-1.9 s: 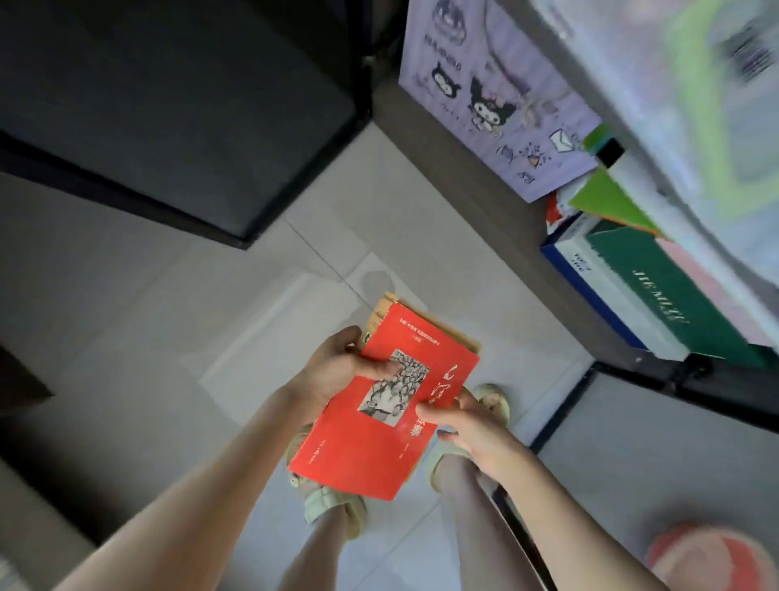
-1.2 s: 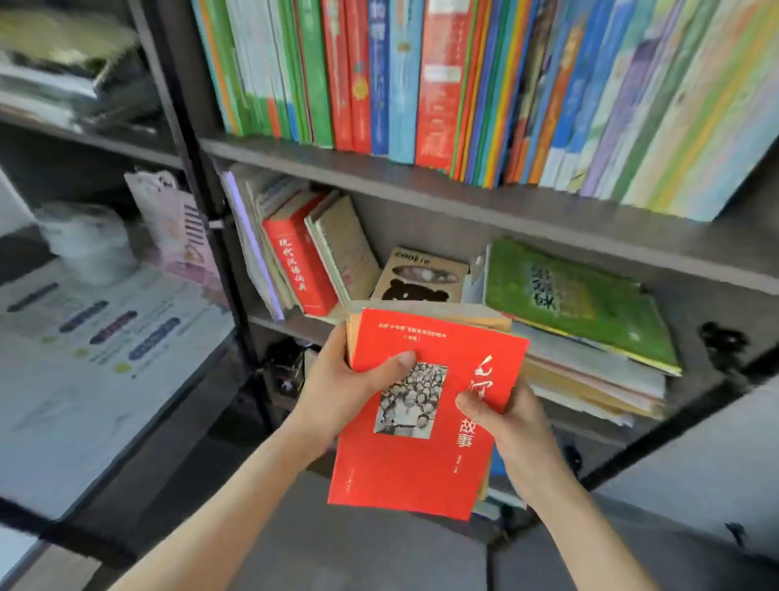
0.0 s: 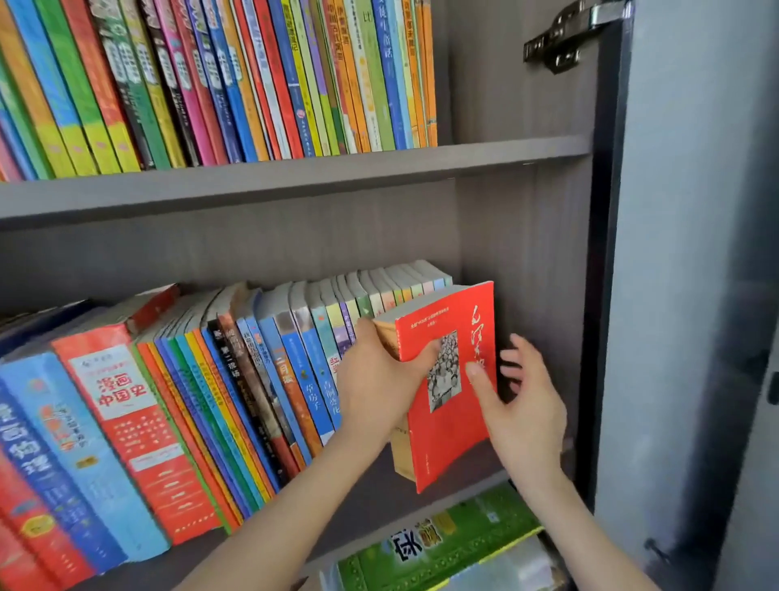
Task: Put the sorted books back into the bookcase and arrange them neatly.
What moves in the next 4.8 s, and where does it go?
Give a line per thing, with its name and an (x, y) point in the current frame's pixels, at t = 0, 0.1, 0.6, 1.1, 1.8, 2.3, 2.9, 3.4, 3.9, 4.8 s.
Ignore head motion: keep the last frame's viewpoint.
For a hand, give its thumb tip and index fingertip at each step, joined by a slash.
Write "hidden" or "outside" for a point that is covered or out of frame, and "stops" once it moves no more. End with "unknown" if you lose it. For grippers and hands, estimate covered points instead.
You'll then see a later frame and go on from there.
thin red paperback book: (450, 380) (456, 354) (529, 368) (544, 356) (543, 346) (464, 325) (465, 344) stops
thick tan book: (397, 408) (399, 407) (483, 388) (500, 372) (501, 402) (479, 437) (490, 437) (588, 349) (492, 308) (480, 317)
left hand: (438, 337)/(393, 337) (453, 338)/(400, 335) (505, 360)/(484, 355) (534, 374)/(508, 281) (475, 367)/(499, 313) (421, 400)/(426, 366) (423, 388)/(448, 355) (529, 305)/(562, 241) (445, 317)/(448, 261) (408, 313)/(414, 274)
right hand: (465, 362)/(507, 333) (411, 419)/(453, 360) (453, 416)/(521, 372) (480, 407)/(528, 364) (549, 381)/(528, 370) (460, 326)/(436, 329) (497, 370)/(460, 342) (549, 377)/(579, 337) (468, 331)/(486, 312) (470, 355)/(472, 337)

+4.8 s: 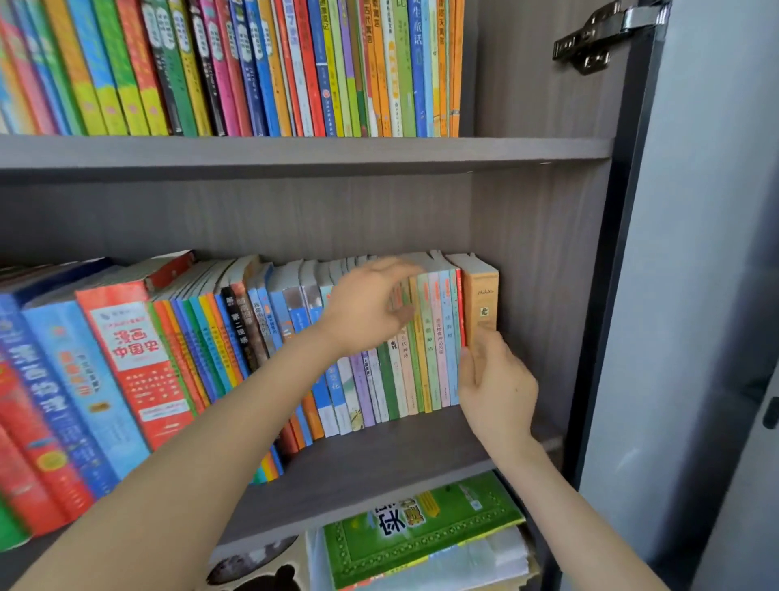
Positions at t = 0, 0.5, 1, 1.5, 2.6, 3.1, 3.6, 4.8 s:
thick tan book: (481, 311) (486, 365) stops
left hand: (411, 301)/(421, 263) (231, 415)/(248, 393) unknown
right hand: (467, 348)/(471, 331) (279, 464)/(272, 464) unknown

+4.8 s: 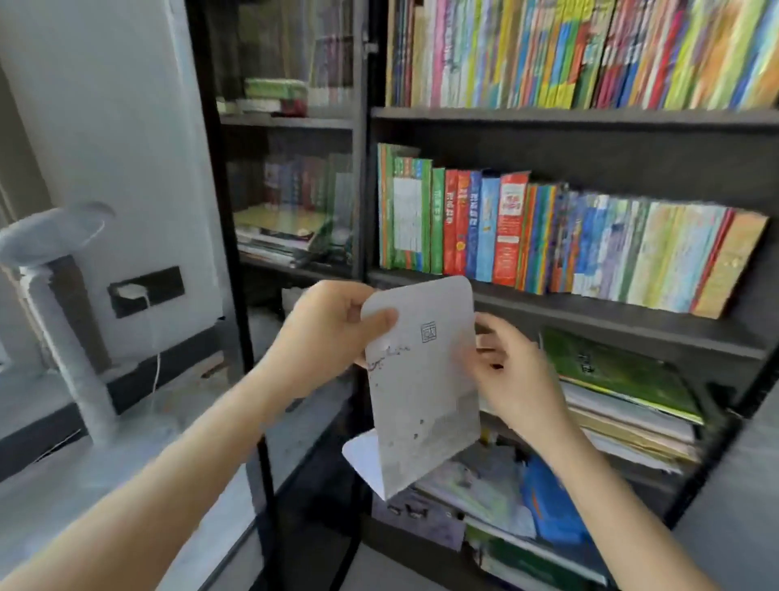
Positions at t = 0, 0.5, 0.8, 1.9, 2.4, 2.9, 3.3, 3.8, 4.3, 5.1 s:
white metal bookend: (420, 384) (511, 279) (478, 233) (400, 231) (397, 225) (396, 225) (393, 227) (390, 226) (387, 224) (380, 227)
left hand: (392, 308)/(388, 327) (473, 238)/(476, 244) (459, 246)/(446, 221) (364, 270)/(364, 267) (358, 264)/(363, 256) (360, 261)/(363, 251) (359, 260)/(358, 250) stops
right hand: (452, 341)/(457, 311) (531, 294)/(523, 289) (487, 244)/(503, 262) (396, 240)/(376, 236) (401, 233)/(389, 237) (413, 260)/(402, 255) (408, 176)/(413, 158) (408, 163)/(409, 160) (394, 189)/(394, 193) (413, 260)/(391, 241)

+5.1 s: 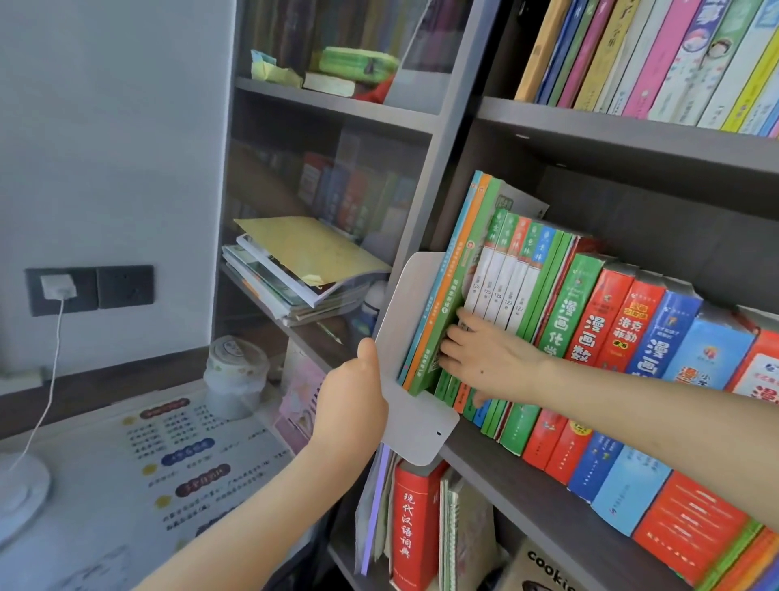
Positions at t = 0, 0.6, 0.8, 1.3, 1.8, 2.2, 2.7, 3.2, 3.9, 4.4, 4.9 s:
white metal bookend: (399, 359) (397, 363) (396, 363) (404, 362) (406, 356) (407, 356) (430, 332) (437, 322) (462, 410) (464, 415) (462, 416)
tall thin blue, orange and green books: (452, 284) (452, 283) (451, 283) (450, 283) (453, 286) (456, 284) (471, 272) (468, 276) (467, 264) (475, 263) (482, 269)
left hand: (360, 373)/(364, 350) (357, 376)/(364, 343) (353, 379)/(365, 347) (366, 381)/(369, 352) (363, 369)/(371, 356) (360, 380)/(369, 371) (412, 362)/(406, 354) (449, 346)/(416, 320) (452, 341)/(418, 313) (449, 345)/(414, 312) (452, 378)/(428, 338)
right hand: (466, 400)/(439, 348) (468, 396)/(441, 352) (465, 393)/(440, 348) (460, 370)/(444, 348) (459, 308)/(443, 299) (435, 317)/(440, 295) (489, 312)/(479, 291) (537, 291)/(547, 247) (531, 272)/(565, 230) (451, 214)/(472, 177) (486, 203)/(474, 179)

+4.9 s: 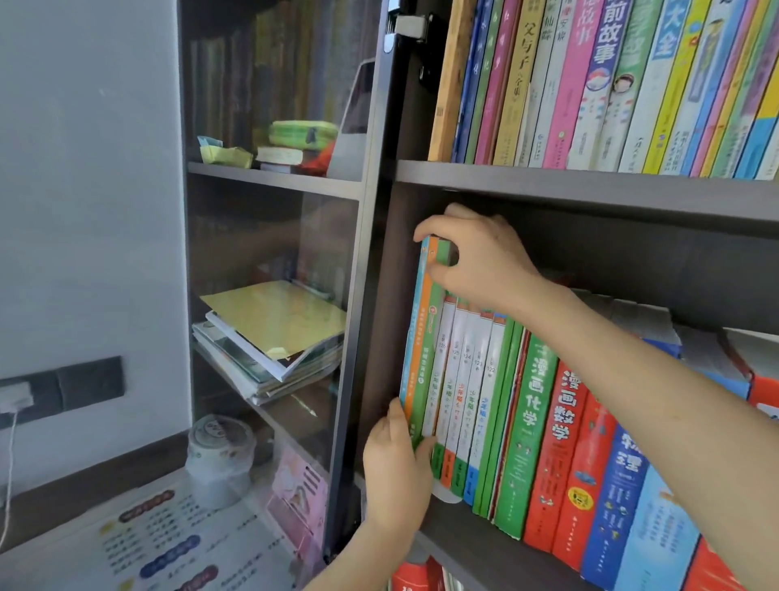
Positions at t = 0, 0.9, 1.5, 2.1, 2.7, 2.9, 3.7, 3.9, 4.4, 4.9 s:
white metal bookend: (446, 494) (429, 482) (425, 483) (425, 483) (425, 483) (425, 483) (425, 483) (425, 483) hidden hidden
tall thin blue, orange and green books: (424, 339) (424, 356) (418, 333) (487, 441) stops
left hand: (433, 445)/(402, 403) (398, 421)/(381, 421) (399, 423)/(387, 395) (499, 456)/(478, 458) outside/(702, 332) (765, 390)/(722, 325) (655, 439)/(632, 396) outside/(361, 563) unknown
right hand: (429, 259)/(413, 237) (403, 256)/(416, 225) (492, 428)/(511, 371) (603, 481)/(635, 420) outside outside outside outside unknown

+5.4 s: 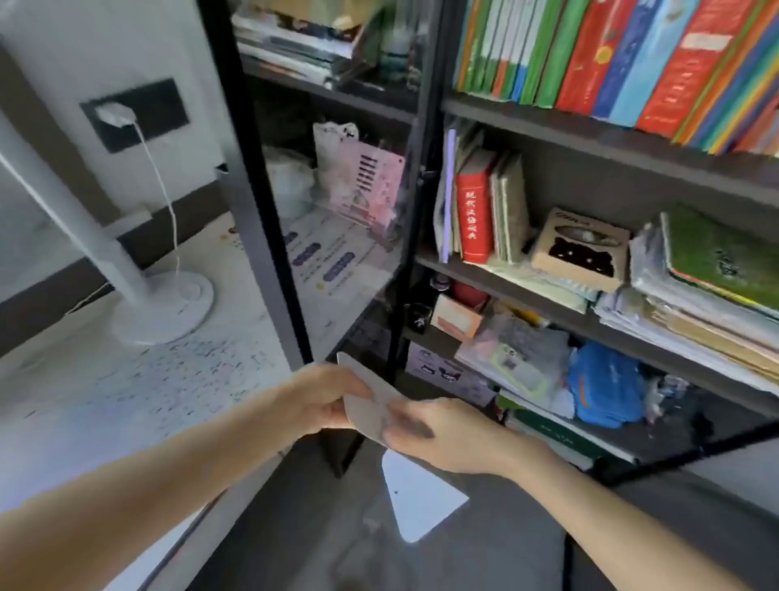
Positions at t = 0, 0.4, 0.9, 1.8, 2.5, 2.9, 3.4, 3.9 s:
white metal bookend: (392, 445) outside outside outside outside outside outside outside
left hand: (365, 400)/(372, 388) outside outside outside outside outside outside outside
right hand: (374, 434)/(380, 398) outside outside outside outside outside outside outside

